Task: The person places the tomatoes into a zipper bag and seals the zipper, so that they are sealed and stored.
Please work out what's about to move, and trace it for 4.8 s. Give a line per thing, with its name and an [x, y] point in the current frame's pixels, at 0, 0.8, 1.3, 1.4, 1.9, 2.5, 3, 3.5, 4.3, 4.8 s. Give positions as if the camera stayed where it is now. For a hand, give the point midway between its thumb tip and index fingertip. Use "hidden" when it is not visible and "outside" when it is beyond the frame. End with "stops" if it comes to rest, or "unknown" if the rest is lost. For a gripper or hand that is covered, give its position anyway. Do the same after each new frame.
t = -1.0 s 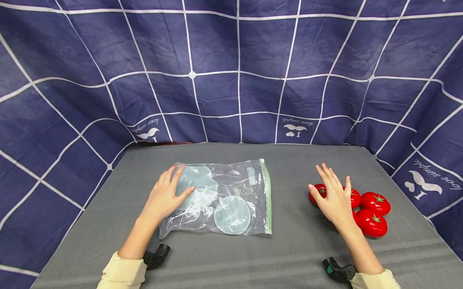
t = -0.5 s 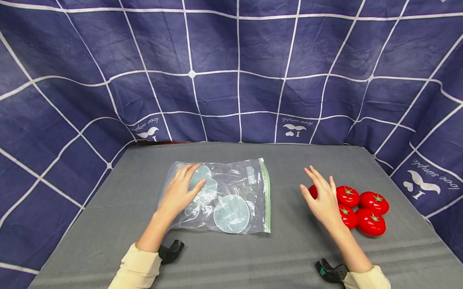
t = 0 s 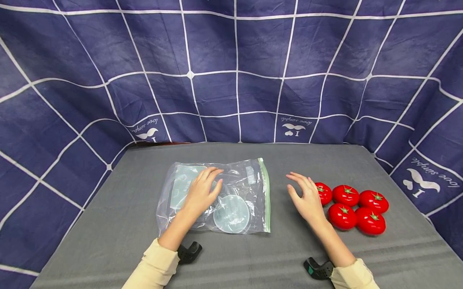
left hand: [219, 177] [265, 190] [270, 199] [271, 200] [265, 198] [258, 196] [261, 195] [265, 194] [253, 195] [243, 198]
right hand: [287, 183] [268, 190] [268, 190] [268, 190] [264, 192] [261, 195] [262, 195] [259, 200] [260, 209] [261, 209]

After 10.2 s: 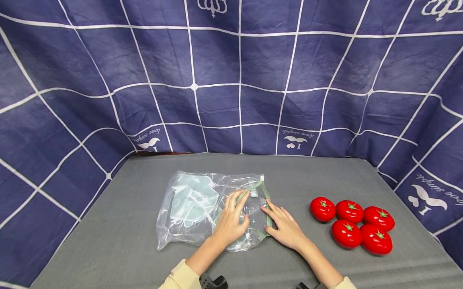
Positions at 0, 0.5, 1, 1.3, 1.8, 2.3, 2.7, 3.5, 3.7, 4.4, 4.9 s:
right hand: [262, 220] [262, 217] [267, 210] [273, 207] [292, 214] [315, 224] [346, 221] [386, 229] [386, 230] [379, 229] [376, 236]

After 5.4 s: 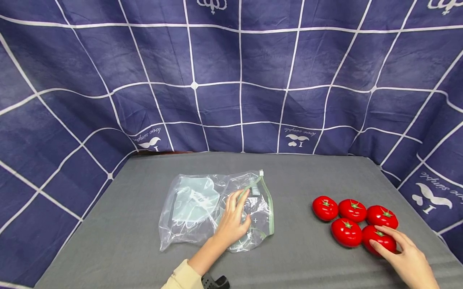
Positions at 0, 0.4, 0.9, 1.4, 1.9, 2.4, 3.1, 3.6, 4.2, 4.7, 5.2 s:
red tomato: [378, 241] [382, 234] [373, 224] [341, 223] [317, 212] [310, 201] [293, 194] [274, 195] [263, 195] stops
right hand: [378, 237] [380, 230] [376, 224] [342, 224] [317, 216] [310, 204] [292, 200] [272, 199] [260, 198] stops

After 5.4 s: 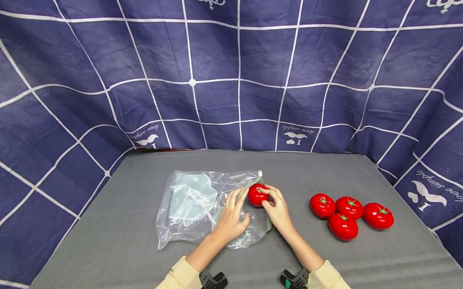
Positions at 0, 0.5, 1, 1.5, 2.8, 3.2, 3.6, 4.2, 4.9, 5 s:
red tomato: [258, 195] [254, 194] [249, 198] stops
right hand: [260, 198] [255, 197] [251, 203] [252, 202] [272, 188] [287, 196] [312, 197] [360, 201] [385, 207] [384, 208]

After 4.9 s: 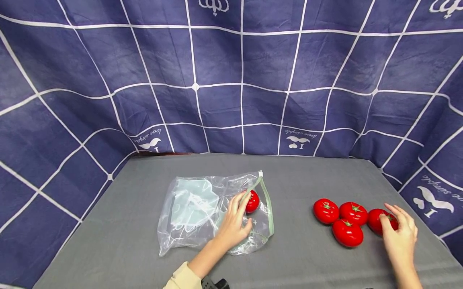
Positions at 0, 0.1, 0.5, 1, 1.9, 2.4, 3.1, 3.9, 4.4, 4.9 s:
red tomato: [382, 222] [382, 222] [382, 222] [382, 223] [384, 224] [384, 215] [368, 210] [339, 205] [319, 197] [293, 201]
right hand: [390, 213] [389, 214] [388, 213] [387, 215] [390, 217] [388, 212] [372, 207] [341, 206] [320, 200] [291, 203]

